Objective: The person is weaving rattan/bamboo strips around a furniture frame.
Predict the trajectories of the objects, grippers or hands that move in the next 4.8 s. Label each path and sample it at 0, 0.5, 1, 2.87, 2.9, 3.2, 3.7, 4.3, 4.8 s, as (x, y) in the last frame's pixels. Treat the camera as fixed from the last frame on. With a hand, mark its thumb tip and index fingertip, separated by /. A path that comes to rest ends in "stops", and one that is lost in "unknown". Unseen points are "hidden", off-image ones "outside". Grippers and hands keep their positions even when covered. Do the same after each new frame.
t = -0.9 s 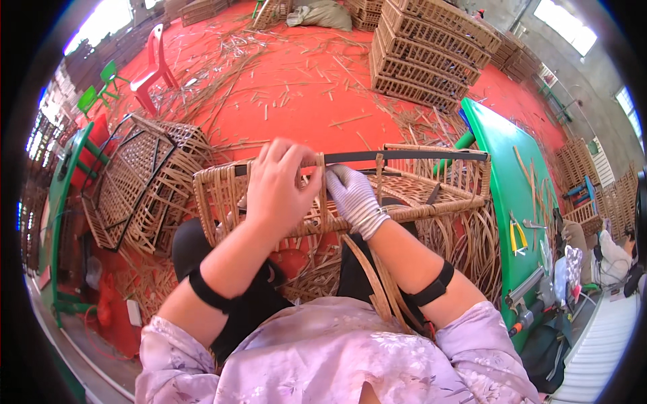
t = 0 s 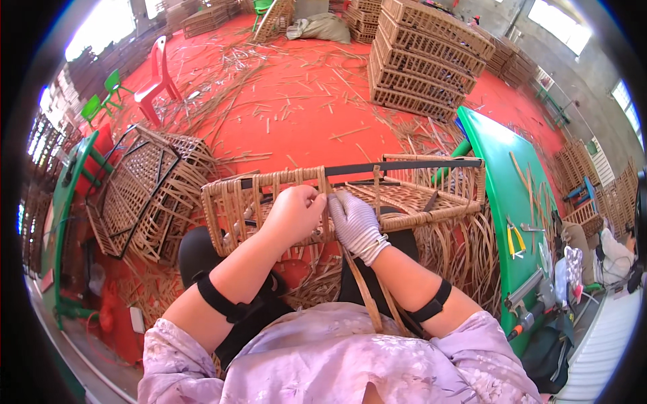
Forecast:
thin rattan weaving strip: (326, 194) (330, 192) (333, 186) (329, 197) (330, 197) (331, 199) (329, 201) (331, 161) (326, 193)
left hand: (322, 194)/(317, 214) (324, 167)/(315, 171) (324, 168)/(320, 167) (327, 183)/(318, 188) (327, 183)/(318, 188) (328, 182)/(318, 188) (324, 182)/(313, 183) (326, 182)/(322, 167) (329, 180)/(326, 165)
right hand: (331, 197)/(332, 202) (336, 208)/(347, 217) (345, 191)/(353, 196) (355, 195)/(343, 214) (355, 195)/(342, 214) (354, 196)/(340, 215) (347, 200)/(338, 220) (324, 118)/(336, 125) (318, 151)/(329, 156)

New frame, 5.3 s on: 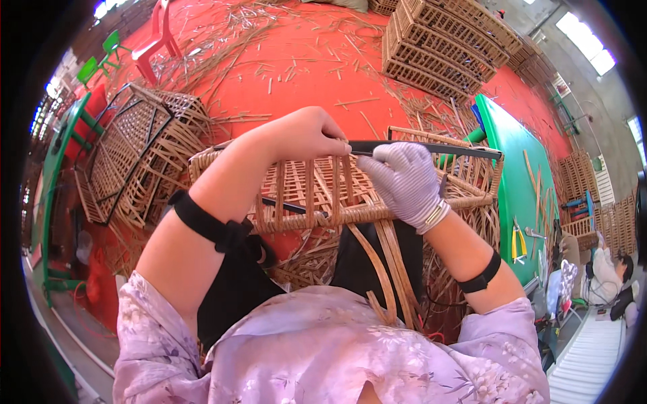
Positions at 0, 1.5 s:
woven rattan basket frame with black rim: (349, 186) (366, 183)
thin rattan weaving strip: (349, 167) (329, 173)
left hand: (345, 150)/(338, 147) (346, 153)/(345, 133)
right hand: (372, 172)/(363, 161) (334, 139)/(344, 148)

